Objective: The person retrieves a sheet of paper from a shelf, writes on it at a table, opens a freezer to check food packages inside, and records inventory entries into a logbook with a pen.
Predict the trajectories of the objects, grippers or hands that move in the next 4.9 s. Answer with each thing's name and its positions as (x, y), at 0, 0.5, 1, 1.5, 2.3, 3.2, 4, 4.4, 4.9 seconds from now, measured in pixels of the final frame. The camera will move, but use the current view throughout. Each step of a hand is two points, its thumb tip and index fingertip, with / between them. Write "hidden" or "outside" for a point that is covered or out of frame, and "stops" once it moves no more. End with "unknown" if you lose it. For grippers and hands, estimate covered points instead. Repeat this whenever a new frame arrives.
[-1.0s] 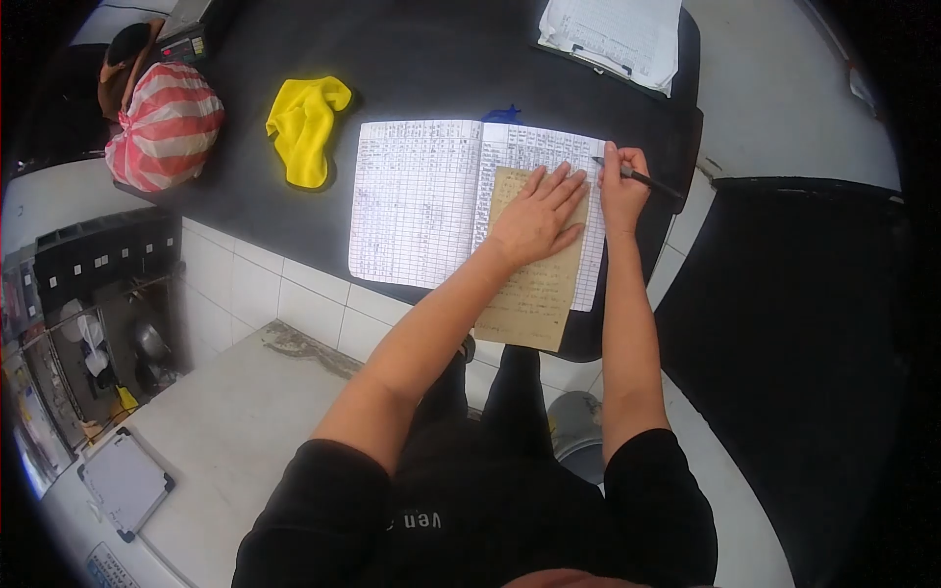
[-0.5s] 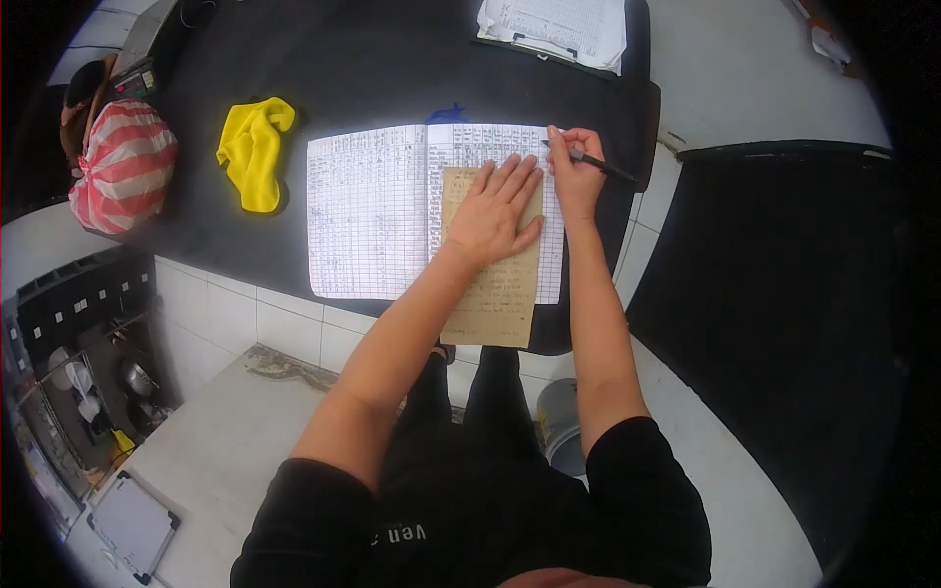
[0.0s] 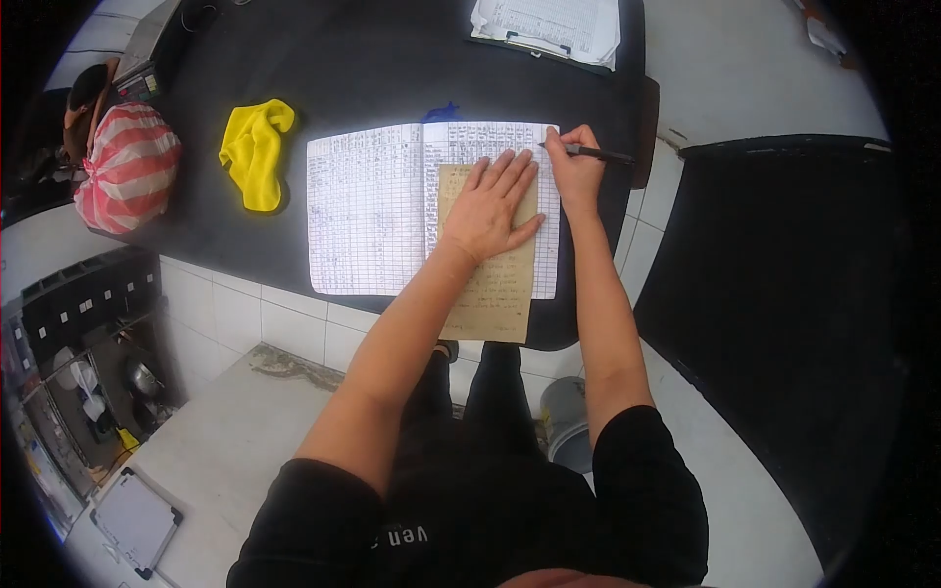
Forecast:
black pen: (587, 151) (579, 151) (581, 150) (580, 149) (579, 149) (549, 165) (435, 191) stops
clipboard with white papers: (547, 25) (547, 25) (547, 25) (547, 25) (547, 25) (547, 25) (547, 25) outside (568, 26)
left hand: (541, 216)/(533, 164) (541, 216)/(532, 163) (541, 217)/(532, 162) (541, 217)/(531, 163) (540, 217)/(531, 163) (524, 220)/(515, 205) (494, 312)/(475, 271) (495, 305)/(473, 265) (361, 234)/(333, 199)

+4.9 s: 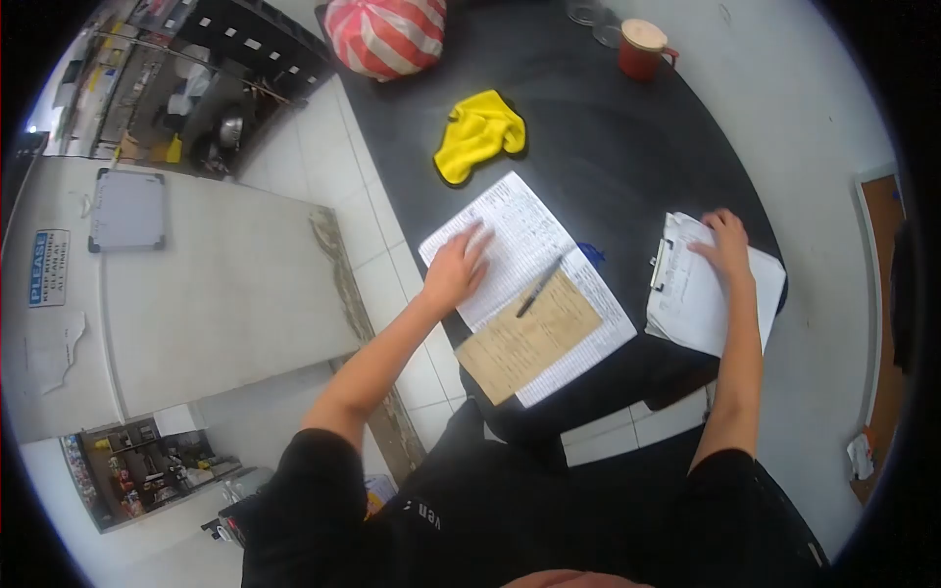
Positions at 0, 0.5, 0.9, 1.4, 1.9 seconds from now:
black pen: (540, 285) (540, 285) (540, 285) (529, 270) (478, 204)
clipboard with white papers: (712, 287) (711, 314) (656, 431) (612, 439) (566, 384)
yellow cloth: (478, 134) (494, 105) (486, 95) stops
open logbook: (526, 290) (526, 290) (529, 291) (516, 276) (478, 220)
brown paper sheet: (529, 337) (529, 337) (529, 337) (518, 322) (470, 261)
left hand: (481, 267)/(490, 235) (486, 114)/(483, 88) (484, 229)/(459, 197) (464, 220)/(445, 190) (431, 166)/(417, 140)
right hand: (698, 249)/(709, 223) (749, 359)/(750, 363) (679, 480)/(684, 479) (636, 490)/(638, 486) (579, 450)/(576, 447)

